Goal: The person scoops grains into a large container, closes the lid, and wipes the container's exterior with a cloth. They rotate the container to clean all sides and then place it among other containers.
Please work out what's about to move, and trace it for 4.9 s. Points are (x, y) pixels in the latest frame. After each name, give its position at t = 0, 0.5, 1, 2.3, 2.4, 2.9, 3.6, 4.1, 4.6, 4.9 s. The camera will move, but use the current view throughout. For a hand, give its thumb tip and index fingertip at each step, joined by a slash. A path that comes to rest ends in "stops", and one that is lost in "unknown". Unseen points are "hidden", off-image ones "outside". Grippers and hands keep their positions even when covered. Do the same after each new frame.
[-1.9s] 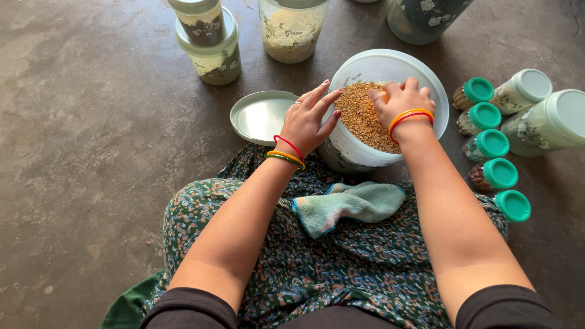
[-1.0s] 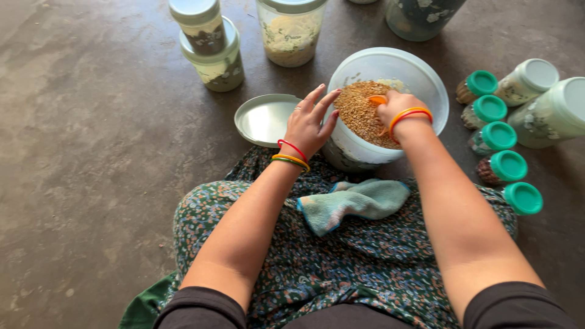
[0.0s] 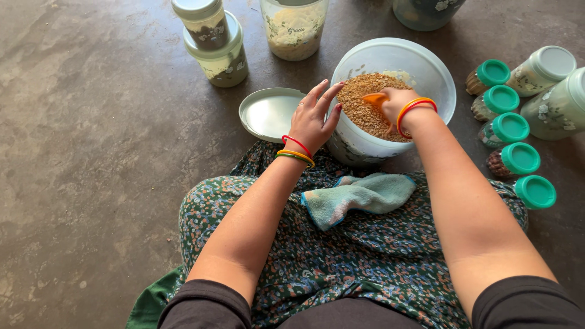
orange plastic scoop: (377, 103) (374, 75) (383, 102) (361, 96) (363, 96) (384, 92) (387, 81) (374, 109) (374, 94) (383, 73)
right hand: (393, 106)/(381, 96) (394, 74)/(383, 60) (397, 105)/(384, 92) (372, 103)/(357, 86) (379, 103)/(363, 86) (402, 98)/(402, 86) (396, 82)/(404, 62) (379, 107)/(375, 100) (390, 96)/(378, 86) (405, 70)/(398, 59)

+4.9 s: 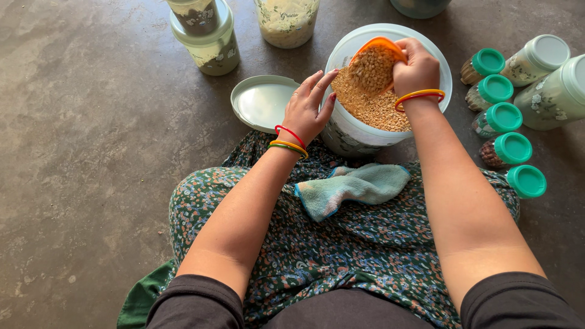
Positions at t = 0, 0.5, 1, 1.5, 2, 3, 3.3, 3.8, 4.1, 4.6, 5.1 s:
large pale green lid: (268, 104) (268, 104) (268, 104) (268, 104) (268, 104) (268, 104) (276, 102) (295, 79) (334, 32) (391, 82) (388, 106)
orange plastic scoop: (378, 60) (393, 43) (388, 79) (368, 99) (371, 60) (385, 75) (385, 75) (385, 75) (385, 75) hidden hidden
light blue cloth: (352, 187) (352, 187) (352, 187) (352, 187) (352, 187) (345, 193) (382, 181) (405, 146) (418, 150) (432, 144) (415, 140)
left hand: (333, 96)/(335, 72) (332, 95)/(334, 71) (332, 95)/(333, 71) (332, 96)/(334, 71) (332, 96)/(334, 72) (336, 92)/(319, 57) (308, 134)/(299, 112) (295, 96)/(290, 87) (315, 54)/(306, 38) (329, 45)/(329, 46) (337, 67)/(325, 56)
right hand: (400, 57)/(394, 46) (416, 40)/(427, 32) (400, 63)/(403, 54) (374, 88)/(368, 81) (396, 57)/(394, 51) (321, 197)/(313, 181) (334, 196)/(320, 181) (418, 143)/(430, 125) (436, 140)/(455, 121) (458, 131)/(479, 115) (424, 112)/(446, 87)

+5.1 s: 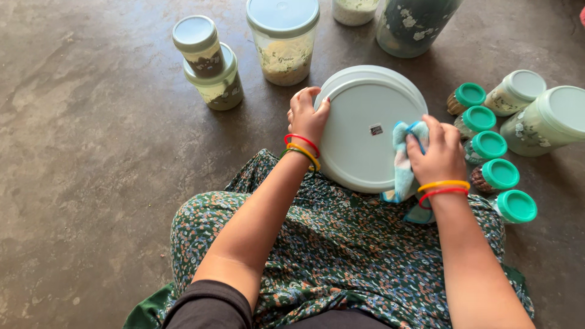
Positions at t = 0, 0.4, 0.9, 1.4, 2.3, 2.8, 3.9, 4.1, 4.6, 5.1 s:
large translucent grain container: (367, 123) (360, 135) (360, 132) (362, 131) (359, 139) (358, 135) (354, 133) (357, 131) (358, 140) (358, 140)
large pale green lid: (372, 133) (368, 113) (367, 113) (366, 104) (357, 117) (359, 117) (360, 114) (364, 116) (368, 113) (361, 105)
light blue cloth: (407, 164) (401, 144) (402, 132) (402, 118) (380, 121) (387, 124) (398, 127) (392, 140) (396, 145) (394, 136)
left hand: (328, 100)/(317, 90) (318, 86)/(318, 81) (333, 75)/(325, 81) (343, 64)/(330, 72) (348, 81)/(343, 65) (360, 62)/(351, 65) (322, 86)/(324, 69) (316, 91)/(315, 77) (323, 79)/(322, 67) (313, 86)/(312, 75)
right hand: (409, 138)/(427, 115) (401, 114)/(414, 91) (402, 96)/(412, 80) (388, 67)/(401, 71) (372, 86)/(380, 66) (372, 53)/(375, 69) (397, 80)/(406, 73) (406, 99)/(422, 85) (411, 106)/(426, 97) (404, 93)/(416, 79)

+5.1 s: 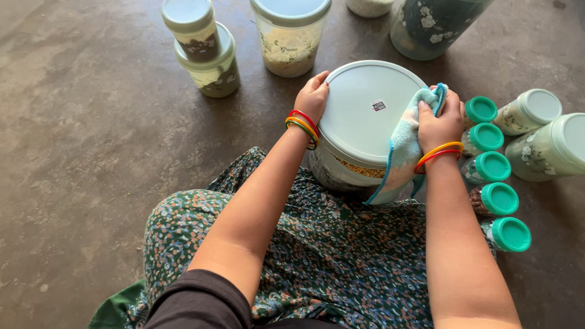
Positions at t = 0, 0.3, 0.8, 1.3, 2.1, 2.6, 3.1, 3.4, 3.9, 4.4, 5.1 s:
large translucent grain container: (366, 142) (366, 142) (363, 139) (364, 139) (361, 135) (362, 134) (364, 131) (366, 134) (371, 142) (373, 130) (378, 123)
large pale green lid: (376, 111) (374, 111) (372, 113) (374, 120) (371, 120) (371, 117) (372, 116) (374, 116) (381, 124) (383, 117) (388, 109)
light blue cloth: (403, 146) (399, 148) (403, 149) (400, 160) (411, 158) (407, 152) (410, 149) (410, 154) (436, 134) (422, 133) (428, 123)
left hand: (327, 84)/(328, 72) (325, 83)/(326, 71) (323, 89)/(320, 75) (328, 86)/(328, 75) (327, 90)/(316, 75) (323, 92)/(317, 78) (324, 91)/(321, 75) (330, 87)/(326, 71) (329, 103)/(326, 82) (339, 97)/(319, 77) (342, 110)/(320, 91)
right hand: (421, 104)/(436, 91) (419, 104)/(433, 90) (424, 110)/(433, 97) (419, 126)/(428, 111) (438, 119)/(438, 108) (432, 114)/(437, 104) (429, 112)/(434, 103) (429, 115)/(435, 104) (455, 82)/(446, 78) (400, 75)/(409, 69) (400, 62)/(407, 58)

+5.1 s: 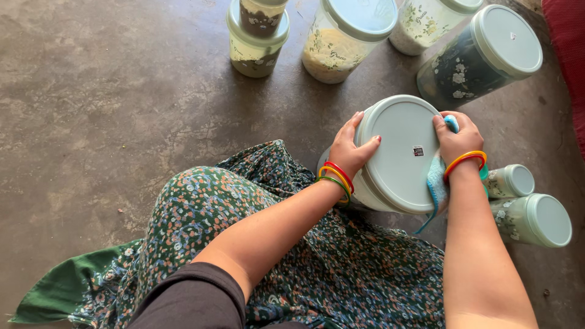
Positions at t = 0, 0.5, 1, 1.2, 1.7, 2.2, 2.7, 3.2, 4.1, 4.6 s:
large translucent grain container: (388, 159) (395, 160) (396, 158) (397, 160) (392, 163) (389, 160) (390, 160) (394, 161) (400, 172) (391, 177)
large pale green lid: (412, 154) (412, 155) (414, 152) (414, 155) (414, 159) (408, 154) (407, 153) (411, 152) (416, 157) (403, 163)
light blue cloth: (437, 178) (437, 180) (439, 175) (439, 175) (443, 173) (435, 185) (432, 182) (431, 182) (411, 235) (411, 236)
left hand: (376, 139)/(358, 112) (375, 140)/(362, 114) (377, 140)/(364, 113) (379, 140)/(363, 112) (359, 116)/(365, 113) (348, 113)/(366, 113) (352, 116)/(368, 115) (367, 124)/(370, 113) (371, 135)/(354, 110) (362, 139)/(359, 119)
right hand: (436, 117)/(441, 115) (433, 116)/(438, 118) (432, 111)/(441, 113) (428, 114)/(436, 118) (398, 162)/(400, 147) (357, 175)/(380, 136) (359, 165)/(376, 132) (359, 162)/(372, 132) (444, 193)/(446, 183) (457, 197)/(427, 186)

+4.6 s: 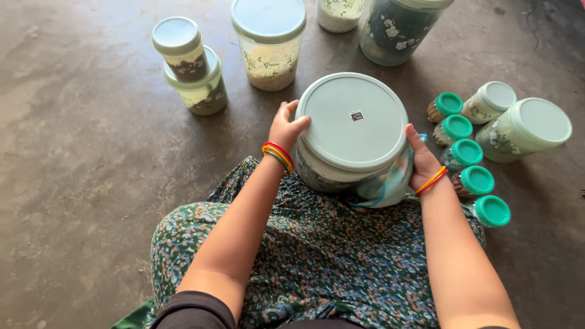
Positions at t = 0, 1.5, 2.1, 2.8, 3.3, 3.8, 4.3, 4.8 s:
large translucent grain container: (349, 137) (336, 141) (332, 142) (329, 141) (328, 142) (330, 139) (334, 139) (333, 132)
large pale green lid: (353, 120) (336, 128) (335, 128) (331, 128) (330, 128) (334, 129) (337, 121) (337, 116)
light blue cloth: (391, 181) (381, 179) (404, 95) (391, 120) (374, 136) (389, 109) (378, 131) (358, 139)
left hand: (307, 118)/(299, 102) (302, 94)/(276, 82) (325, 68)/(316, 66) (318, 77)/(314, 73) (296, 62)/(303, 58) (305, 63)/(309, 60) (318, 75)/(318, 72) (302, 67)/(311, 65)
right hand: (410, 126)/(385, 129) (385, 105)/(365, 101) (352, 73)/(353, 70) (331, 102)/(341, 73) (309, 159)/(300, 131) (317, 87)/(323, 60) (314, 156)/(313, 130) (321, 151)/(333, 113)

